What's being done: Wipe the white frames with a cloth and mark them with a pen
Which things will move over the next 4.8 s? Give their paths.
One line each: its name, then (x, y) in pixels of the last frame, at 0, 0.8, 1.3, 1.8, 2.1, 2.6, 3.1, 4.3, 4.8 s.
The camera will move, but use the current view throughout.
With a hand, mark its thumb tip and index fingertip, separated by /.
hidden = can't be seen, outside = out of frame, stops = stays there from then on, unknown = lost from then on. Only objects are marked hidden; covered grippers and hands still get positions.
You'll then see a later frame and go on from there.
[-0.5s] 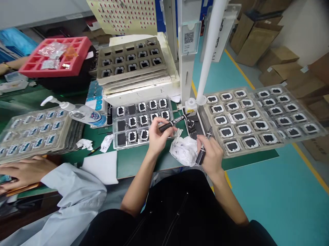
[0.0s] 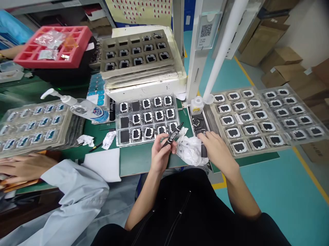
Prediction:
black marker pen: (204, 147) (206, 145) (216, 141) (219, 147) (216, 147) (213, 161) (207, 162) (244, 146) (231, 156)
black marker pen: (172, 136) (172, 140) (182, 146) (185, 146) (186, 147) (182, 155) (186, 163) (194, 143) (199, 120)
left hand: (171, 145)/(168, 138) (170, 149)/(172, 140) (177, 155)/(178, 145) (181, 154)/(182, 145) (181, 153)/(183, 147) (184, 159)/(184, 156) (187, 167)/(187, 165) (197, 148)/(200, 146) (203, 122)/(201, 121)
right hand: (212, 143)/(200, 141) (215, 144)/(200, 142) (198, 140)/(206, 135) (200, 141)/(207, 139) (203, 143)/(204, 142) (200, 156)/(198, 157) (189, 162)/(195, 160) (227, 131)/(231, 139) (215, 141)/(220, 148)

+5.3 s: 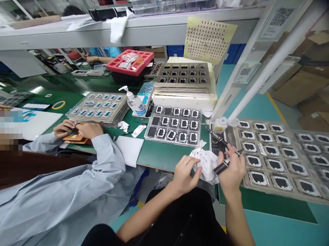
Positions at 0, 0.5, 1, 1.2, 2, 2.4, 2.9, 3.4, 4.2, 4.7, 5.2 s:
black marker pen: (226, 163) (217, 155) (207, 178) (207, 175) (210, 177) (210, 177) (215, 186) (200, 173) (196, 181) (199, 180) (199, 177)
crumpled white cloth: (207, 163) (205, 164) (208, 155) stops
white square plastic frame: (161, 133) (161, 133) (161, 133) (161, 133) (163, 133) (184, 159) (182, 158) (183, 157) (182, 159) stops
left hand: (203, 168)/(202, 164) (204, 172)/(202, 169) (199, 158)/(202, 153) (190, 158)/(192, 154) (165, 133)/(161, 136) (190, 161)/(182, 158) (187, 157)/(186, 153) (187, 157)/(184, 154) (186, 159)/(182, 155) (187, 158)/(183, 156) (187, 160)/(185, 157)
right hand: (220, 154)/(222, 154) (216, 145)/(215, 142) (206, 166)/(205, 162) (205, 165)/(205, 161) (207, 169)/(206, 164) (207, 168)/(206, 165) (209, 171)/(211, 168) (192, 167)/(194, 157) (187, 169)/(192, 180) (189, 169)/(191, 174) (191, 166)/(193, 168)

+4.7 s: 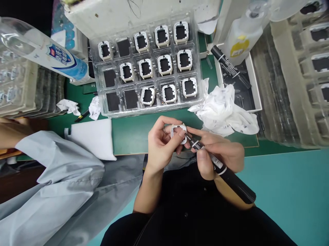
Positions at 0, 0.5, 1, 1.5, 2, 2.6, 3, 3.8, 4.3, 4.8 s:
black marker pen: (221, 169) (221, 162) (217, 162) (219, 156) (222, 153) (222, 152) (224, 155) (221, 156) stops
white square plastic frame: (178, 133) (180, 133) (182, 132) (182, 133) (183, 131) stops
left hand: (186, 129)/(179, 125) (188, 131)/(184, 126) (187, 132)/(185, 126) (188, 130)/(186, 126) (187, 131)/(187, 124) (187, 131)/(187, 124) (187, 133)/(188, 123) (187, 133)/(189, 127) stops
right hand: (195, 149)/(201, 159) (198, 142)/(203, 145) (193, 141)/(199, 145) (194, 137)/(202, 143) (196, 135)/(204, 139) (197, 135)/(205, 139) (198, 136)/(206, 141) (193, 136)/(196, 141) (196, 137)/(201, 143) (196, 137)/(200, 142)

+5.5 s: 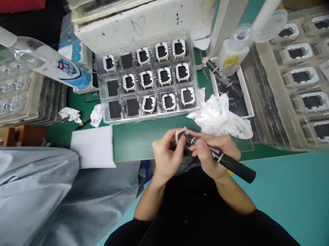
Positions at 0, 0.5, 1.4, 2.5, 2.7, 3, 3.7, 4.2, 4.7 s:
right hand: (194, 141)/(197, 147) (193, 142)/(204, 144) (193, 137)/(202, 142) (196, 142)/(202, 147) (196, 142)/(205, 146) (195, 141)/(202, 145) (195, 138)/(203, 143) (195, 140)/(200, 145) (195, 142)/(194, 149)

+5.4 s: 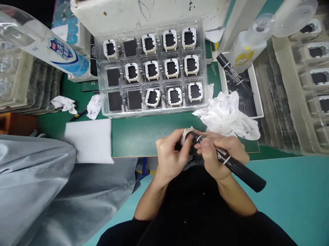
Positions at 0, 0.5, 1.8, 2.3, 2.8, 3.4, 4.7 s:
black marker pen: (227, 161) (228, 159) hidden hidden (235, 171) (261, 149) (291, 158)
crumpled white cloth: (227, 116) (227, 116) (227, 116) (227, 116) (227, 116) (227, 116) (223, 128)
white square plastic frame: (187, 135) (187, 135) (186, 133) (184, 134) (181, 133) (186, 137) (221, 130)
left hand: (192, 135)/(194, 134) (192, 135)/(194, 133) (195, 132)/(192, 131) (192, 134)/(191, 132) (190, 132)/(187, 130) (194, 137)/(191, 135) (241, 135)/(228, 128)

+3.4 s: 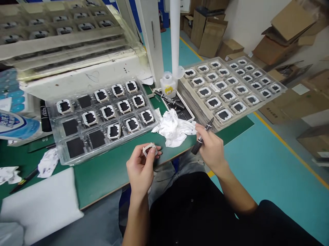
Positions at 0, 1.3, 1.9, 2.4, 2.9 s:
black marker pen: (203, 136) (199, 133) (207, 116) (188, 120) (201, 129)
white square plastic frame: (150, 150) (156, 132) (131, 123) (153, 132) (159, 153)
left hand: (155, 147)/(154, 146) (164, 131)/(162, 130) (142, 119)/(138, 122) (161, 134)/(161, 133) (166, 151)/(163, 146)
right hand: (203, 136)/(194, 129) (184, 131)/(183, 126) (188, 116)/(195, 112) (178, 126)/(179, 116) (190, 137)/(187, 125)

